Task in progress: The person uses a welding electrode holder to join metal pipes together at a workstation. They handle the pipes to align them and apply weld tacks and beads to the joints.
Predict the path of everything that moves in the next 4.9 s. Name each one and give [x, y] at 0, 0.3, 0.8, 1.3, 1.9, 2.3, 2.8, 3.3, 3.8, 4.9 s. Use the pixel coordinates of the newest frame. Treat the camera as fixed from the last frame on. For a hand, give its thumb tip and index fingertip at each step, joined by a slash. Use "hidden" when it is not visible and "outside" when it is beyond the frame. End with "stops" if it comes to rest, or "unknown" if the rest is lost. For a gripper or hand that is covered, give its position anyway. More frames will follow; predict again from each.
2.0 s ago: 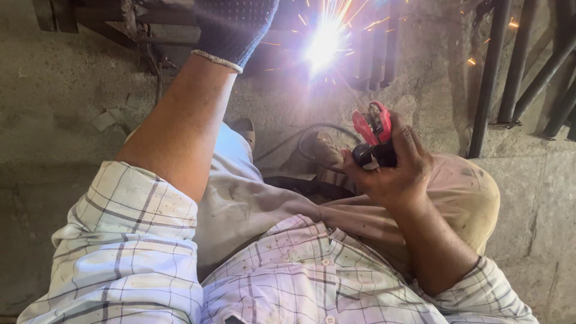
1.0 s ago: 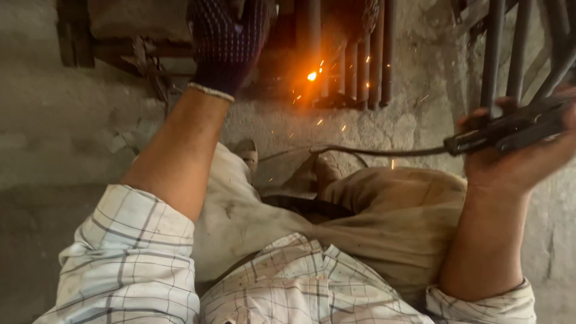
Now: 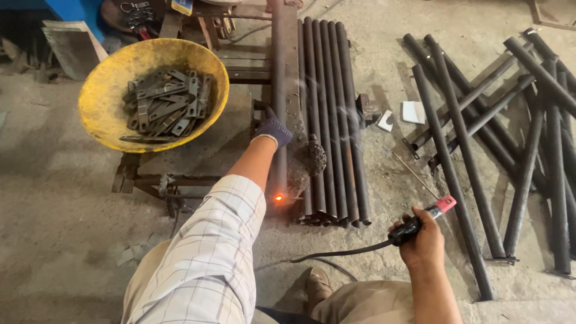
red and black electrode holder: [421, 221] [419, 221] [416, 220] [418, 216] [390, 207] stops
dark steel pipe: [279, 99] [280, 99] [282, 98] [279, 106] [278, 124] [279, 114] [281, 96] [277, 98] [280, 97] [281, 102]
left hand: [287, 134]/[264, 105] [289, 133]/[263, 105] [289, 134]/[265, 105] [287, 131]/[262, 103] [288, 130]/[261, 102] [293, 127]/[272, 112] [294, 122]/[286, 115] [290, 130]/[262, 117] [289, 135]/[263, 115] [291, 136]/[264, 116]
right hand: [417, 210]/[414, 212] [414, 210]/[414, 213] [410, 210]/[415, 212] [411, 207]/[411, 207] [375, 212]/[386, 199] stops

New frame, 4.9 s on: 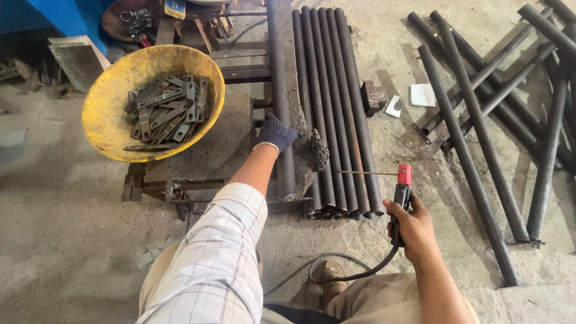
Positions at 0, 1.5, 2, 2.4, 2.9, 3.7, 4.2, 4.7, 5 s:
red and black electrode holder: [401, 200] [432, 216] [433, 208] [425, 202] [435, 197] [441, 200] [431, 200] stops
dark steel pipe: [280, 97] [548, 130] stops
dark steel pipe: hidden hidden [312, 152] [315, 155] [329, 126] [313, 120] [289, 121] [295, 120] [296, 119]
left hand: [295, 131]/[265, 112] [374, 103]/[377, 96] [323, 220]/[310, 222] [325, 216]/[311, 216] [354, 180]/[353, 184] [320, 211]/[321, 214] [327, 214]/[326, 215] [314, 210]/[315, 215] [314, 204]/[318, 198]
right hand: [386, 203]/[398, 193] [407, 212]/[426, 212] [421, 204]/[435, 199] [416, 200]/[424, 197] [425, 192]/[433, 191] [427, 194]/[440, 192] [415, 194]/[430, 192] [413, 193]/[427, 191] [413, 190]/[426, 188]

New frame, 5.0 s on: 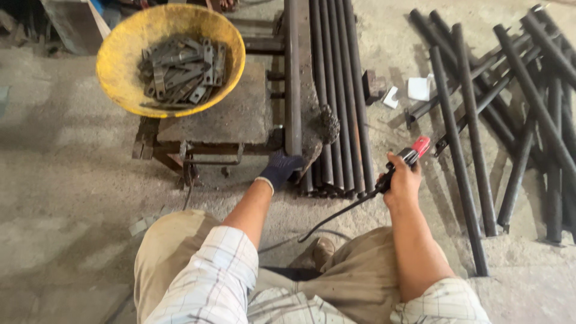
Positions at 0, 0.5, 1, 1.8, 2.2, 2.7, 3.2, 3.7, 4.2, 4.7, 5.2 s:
red and black electrode holder: [404, 163] [402, 156] [401, 151] [401, 148] [402, 148] [406, 148] [410, 163] [404, 161] [404, 158] [402, 156] [376, 154]
dark steel pipe: [292, 76] [290, 102] [288, 119] [285, 119] [284, 119] [283, 143] stops
flat metal bracket: hidden hidden hidden hidden hidden hidden hidden hidden [200, 100] [229, 141] [304, 158]
left hand: [300, 163]/[303, 159] [293, 152]/[295, 148] [283, 140]/[290, 140] [295, 153]/[296, 148] [290, 152]/[294, 145] [253, 106]/[254, 107] unknown
right hand: [391, 155]/[403, 155] [391, 149]/[401, 149] [389, 146]/[398, 144] [389, 142]/[397, 141] [390, 143]/[398, 141] [394, 145]/[403, 143] [401, 158]/[406, 158] [394, 157]/[401, 155] [393, 153]/[401, 151] [395, 150]/[400, 152] [360, 160]/[377, 153]

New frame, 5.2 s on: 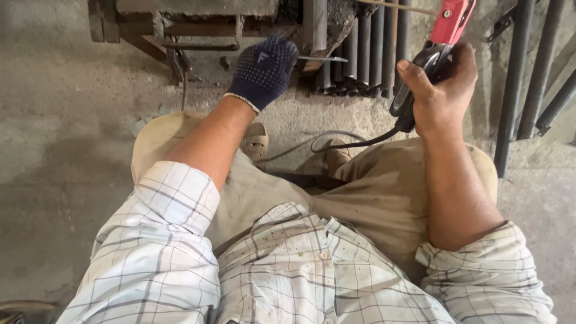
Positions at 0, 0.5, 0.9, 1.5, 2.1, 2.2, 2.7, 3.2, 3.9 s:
red and black electrode holder: [432, 59] [414, 75] [387, 91] [378, 95] [375, 96] [374, 96] [371, 95] [369, 94] [390, 82]
right hand: [406, 67]/[433, 57] [383, 89]/[414, 70] [358, 111]/[388, 81] [351, 121]/[380, 80] [347, 118]/[374, 86] [346, 119]/[374, 78] [344, 120]/[370, 78] [342, 118]/[369, 83] [362, 103]/[401, 58]

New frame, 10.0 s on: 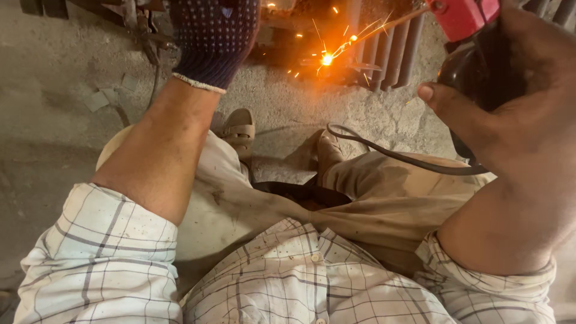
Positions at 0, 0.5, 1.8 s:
right hand: [426, 88]/[450, 45] [436, 97]/[478, 36] [432, 91]/[463, 82]

